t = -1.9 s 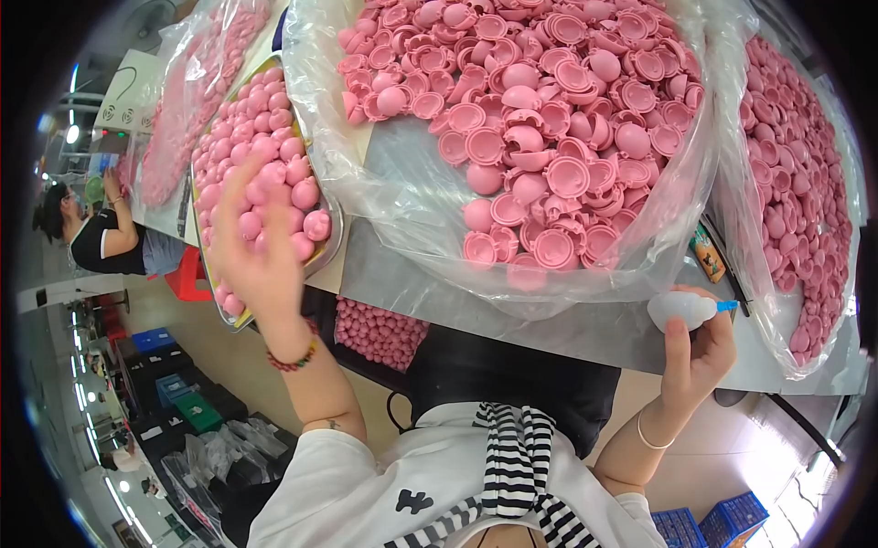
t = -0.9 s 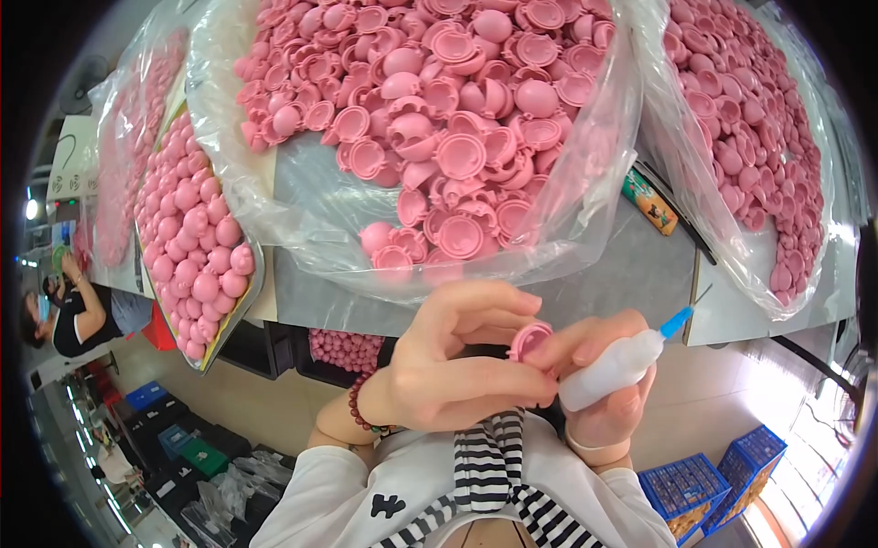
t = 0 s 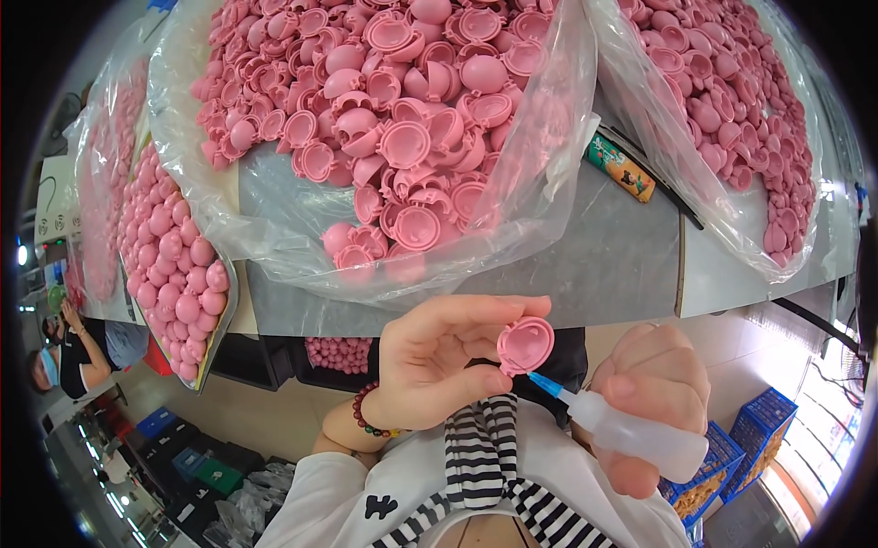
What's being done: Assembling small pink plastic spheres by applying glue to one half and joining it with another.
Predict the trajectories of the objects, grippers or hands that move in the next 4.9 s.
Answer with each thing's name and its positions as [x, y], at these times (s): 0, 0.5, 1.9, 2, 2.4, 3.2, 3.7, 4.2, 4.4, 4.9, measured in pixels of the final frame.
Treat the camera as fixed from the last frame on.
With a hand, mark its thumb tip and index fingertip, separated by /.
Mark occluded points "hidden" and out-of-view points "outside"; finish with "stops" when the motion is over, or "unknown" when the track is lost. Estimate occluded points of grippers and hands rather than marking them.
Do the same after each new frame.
white glue bottle with blue nozzle: [634, 434] [621, 411] [608, 196] [608, 196] [608, 196] [608, 196] [608, 196] [608, 196] [608, 196] [625, 228]
pink plastic half shell: [525, 345] [518, 344] [499, 373] [502, 378] [510, 357] [532, 343] [546, 342] [532, 337] [524, 349] [492, 343]
pink plastic half shell with ears: hidden hidden hidden hidden hidden [633, 258] [559, 339] [538, 336] [530, 347] [493, 340]
left hand: [507, 389]/[501, 299] [497, 379]/[507, 305] [448, 382]/[510, 313] [468, 386]/[501, 331] [470, 364]/[510, 301] [514, 388]/[524, 300] [534, 363]/[544, 309] [541, 386]/[537, 300] [533, 381]/[529, 313] [443, 359]/[514, 325]
right hand: [597, 517]/[608, 389] [605, 508]/[605, 365] [741, 208]/[753, 190] [747, 201]/[761, 180] [733, 188]/[744, 165] [632, 284]/[654, 251] [549, 345]/[566, 313] [541, 361]/[550, 356] [542, 364]/[556, 359] [608, 236]/[622, 203]

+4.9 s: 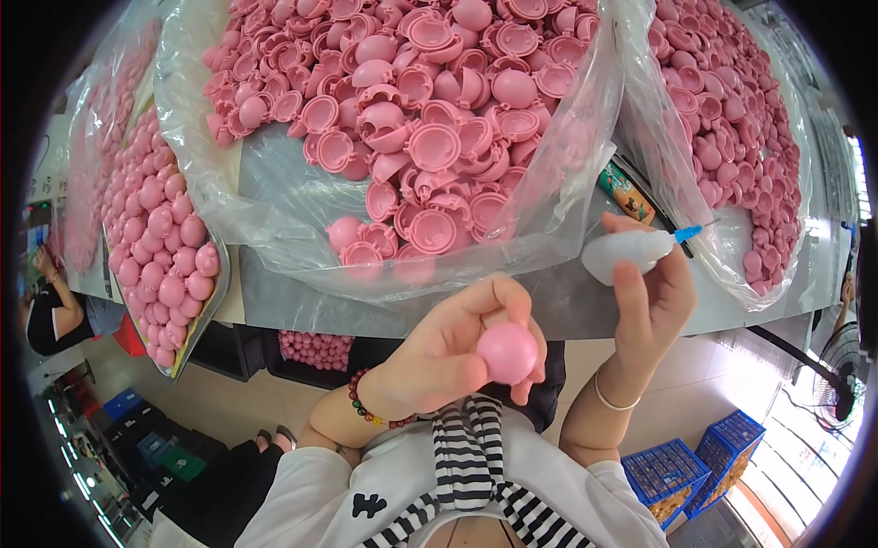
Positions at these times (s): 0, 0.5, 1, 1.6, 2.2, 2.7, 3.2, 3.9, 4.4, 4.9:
white glue bottle with blue nozzle: [630, 253] [627, 262] [622, 260] [636, 338] [684, 386] [627, 450] [629, 436] [669, 354] [606, 240] [606, 240]
pink plastic half shell: [506, 353] [406, 395] hidden hidden hidden hidden hidden hidden hidden hidden
pink plastic half shell with ears: [509, 351] [408, 391] hidden hidden hidden hidden hidden hidden hidden hidden
pink plastic half shell: [333, 149] [333, 149] [333, 149] [482, 375] [540, 364] [541, 361] [534, 359] [517, 351] [504, 382] [512, 361]
left hand: [470, 368]/[523, 337] [405, 405]/[386, 345] [245, 214]/[228, 181] [459, 394]/[470, 340] [519, 400]/[527, 329] [509, 398]/[530, 326] [505, 400]/[526, 325] [500, 385]/[500, 319] [465, 395]/[510, 326] [490, 383]/[519, 302]
right hand: [611, 259]/[626, 229] [627, 269]/[632, 238] [617, 267]/[623, 236] [652, 370]/[624, 297] [678, 440]/[681, 351] [597, 531]/[612, 408] [613, 522]/[623, 384] [663, 388]/[686, 302] [729, 252]/[754, 238] [737, 236]/[755, 219]

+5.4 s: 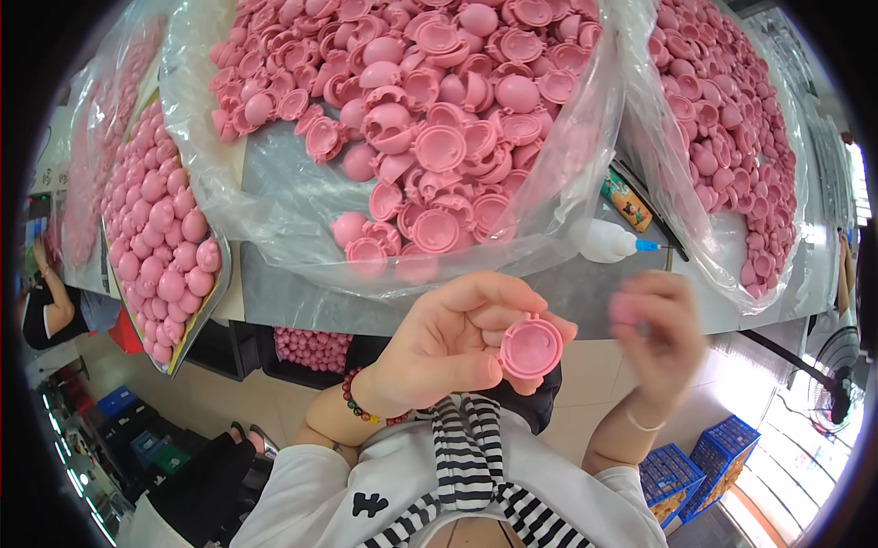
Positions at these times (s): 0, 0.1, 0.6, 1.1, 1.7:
pink plastic half shell: [530, 348] [538, 352] [547, 340] [554, 355] [552, 351]
pink plastic half shell with ears: [626, 308] [609, 291] [612, 295] [568, 355] [558, 351]
left hand: [509, 371]/[534, 293] [510, 371]/[533, 295] [534, 381]/[533, 293] [540, 377]/[553, 322] [548, 395]/[557, 319]
right hand: [634, 316]/[647, 291] [606, 315]/[609, 292] [609, 323]/[628, 289] [556, 353]/[584, 328] [551, 366]/[575, 365]

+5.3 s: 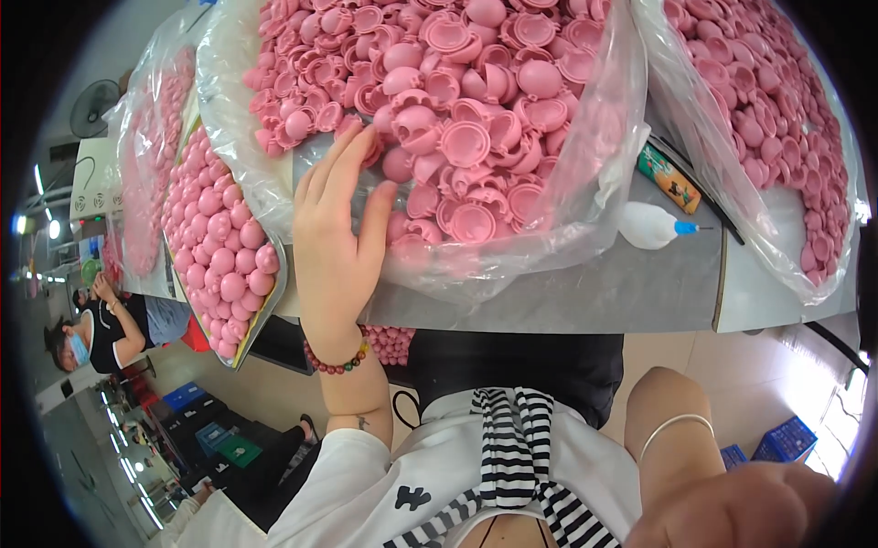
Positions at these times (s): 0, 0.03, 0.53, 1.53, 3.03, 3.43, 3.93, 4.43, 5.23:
white glue bottle with blue nozzle: [649, 226] [649, 226] [649, 226] [726, 406] [698, 390] [649, 214] stops
pink plastic half shell: [351, 130] [351, 130] [349, 174] [586, 343] [569, 318] [538, 358] [545, 360] [567, 336] [594, 339]
pink plastic half shell with ears: hidden hidden hidden hidden hidden hidden [781, 202] [780, 238] [609, 339]
left hand: [386, 187]/[373, 142] [388, 185]/[379, 142] [353, 186]/[341, 171] [558, 387]/[577, 289] [555, 351]/[562, 297] [492, 371]/[532, 303] [502, 375]/[542, 309] [536, 369]/[557, 299] [578, 359]/[594, 306]

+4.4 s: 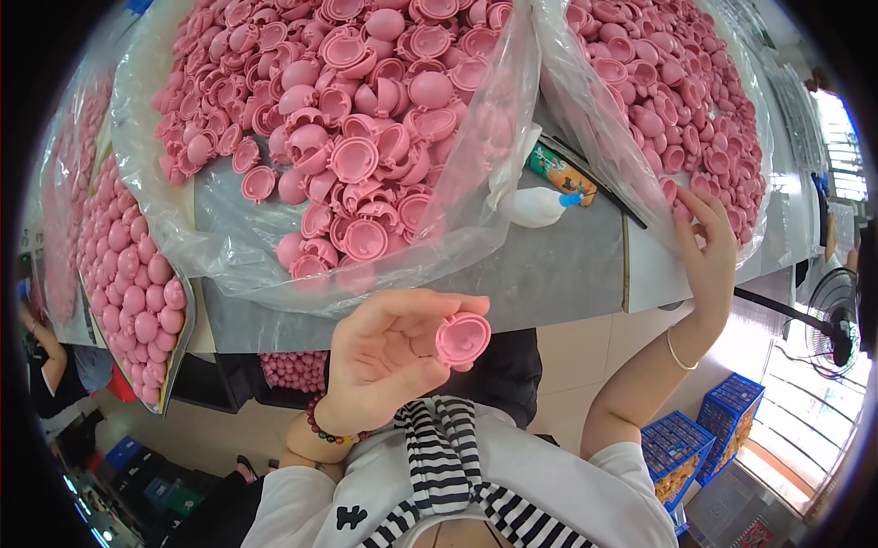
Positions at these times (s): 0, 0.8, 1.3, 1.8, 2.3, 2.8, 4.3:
white glue bottle with blue nozzle: [536, 207] [536, 207] [536, 207] [536, 207] [536, 207] [559, 231] [518, 359]
pink plastic half shell: [462, 338] [495, 337] [496, 335] [488, 335] [439, 351] [403, 382] hidden
pink plastic half shell with ears: [683, 211] [511, 334] [512, 332] [494, 333] [442, 353] [403, 379] hidden
pink plastic half shell: [259, 184] [259, 184] [259, 184] [259, 184] [259, 184] [259, 184] [422, 316]
left hand: [441, 375]/[449, 304] [483, 358]/[489, 304] [488, 360]/[494, 302] [501, 380]/[490, 296] [411, 395]/[465, 327] [378, 433]/[441, 369] [427, 353]/[418, 302]
right hand: [684, 210]/[682, 192] [513, 342]/[516, 304] [500, 337]/[511, 305] [499, 347]/[512, 342] [552, 252]/[597, 195] [547, 241]/[559, 215] [504, 416]/[482, 321]

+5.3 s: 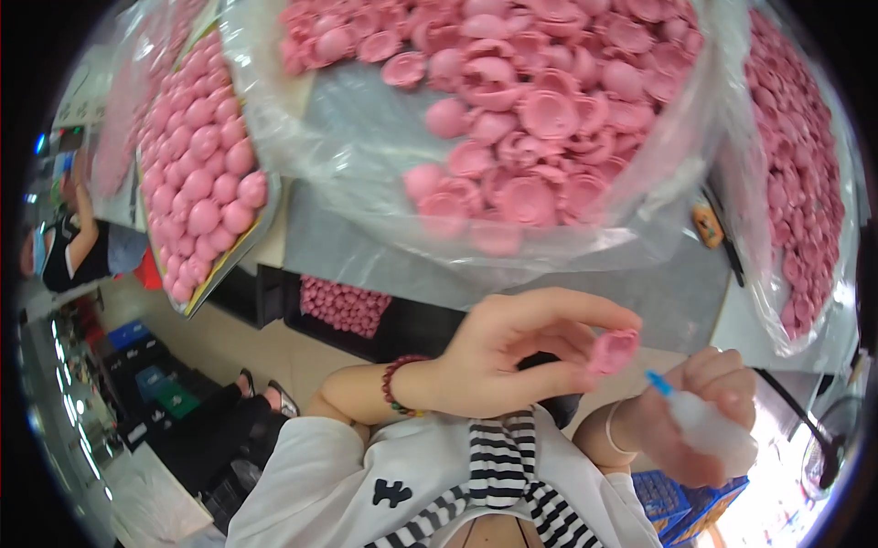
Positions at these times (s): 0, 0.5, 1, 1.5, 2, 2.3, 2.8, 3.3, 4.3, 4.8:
white glue bottle with blue nozzle: [708, 427] [690, 431] [696, 420] [730, 311] [693, 243] stops
pink plastic half shell: [613, 352] [602, 345] [593, 348] [587, 353] [580, 364] [605, 350] [597, 364] [589, 356] [604, 376] [621, 369]
pink plastic half shell with ears: hidden hidden hidden hidden hidden [779, 271] [664, 298] [676, 325] [695, 373] hidden
left hand: [584, 387]/[618, 314] [578, 381]/[605, 306] [575, 390]/[601, 310] [569, 375]/[598, 333] [550, 378]/[605, 320] [593, 380]/[611, 306] [577, 362]/[620, 312] [562, 344]/[619, 322] [583, 359]/[631, 337] [599, 367]/[644, 333]
right hand: [698, 499]/[732, 389] [660, 509]/[683, 386] [669, 504]/[693, 371] [708, 330]/[742, 288] [775, 262]/[784, 258] [770, 281]/[780, 275] [662, 321]/[684, 284] [661, 341]/[691, 305] [668, 394]/[711, 345] unknown

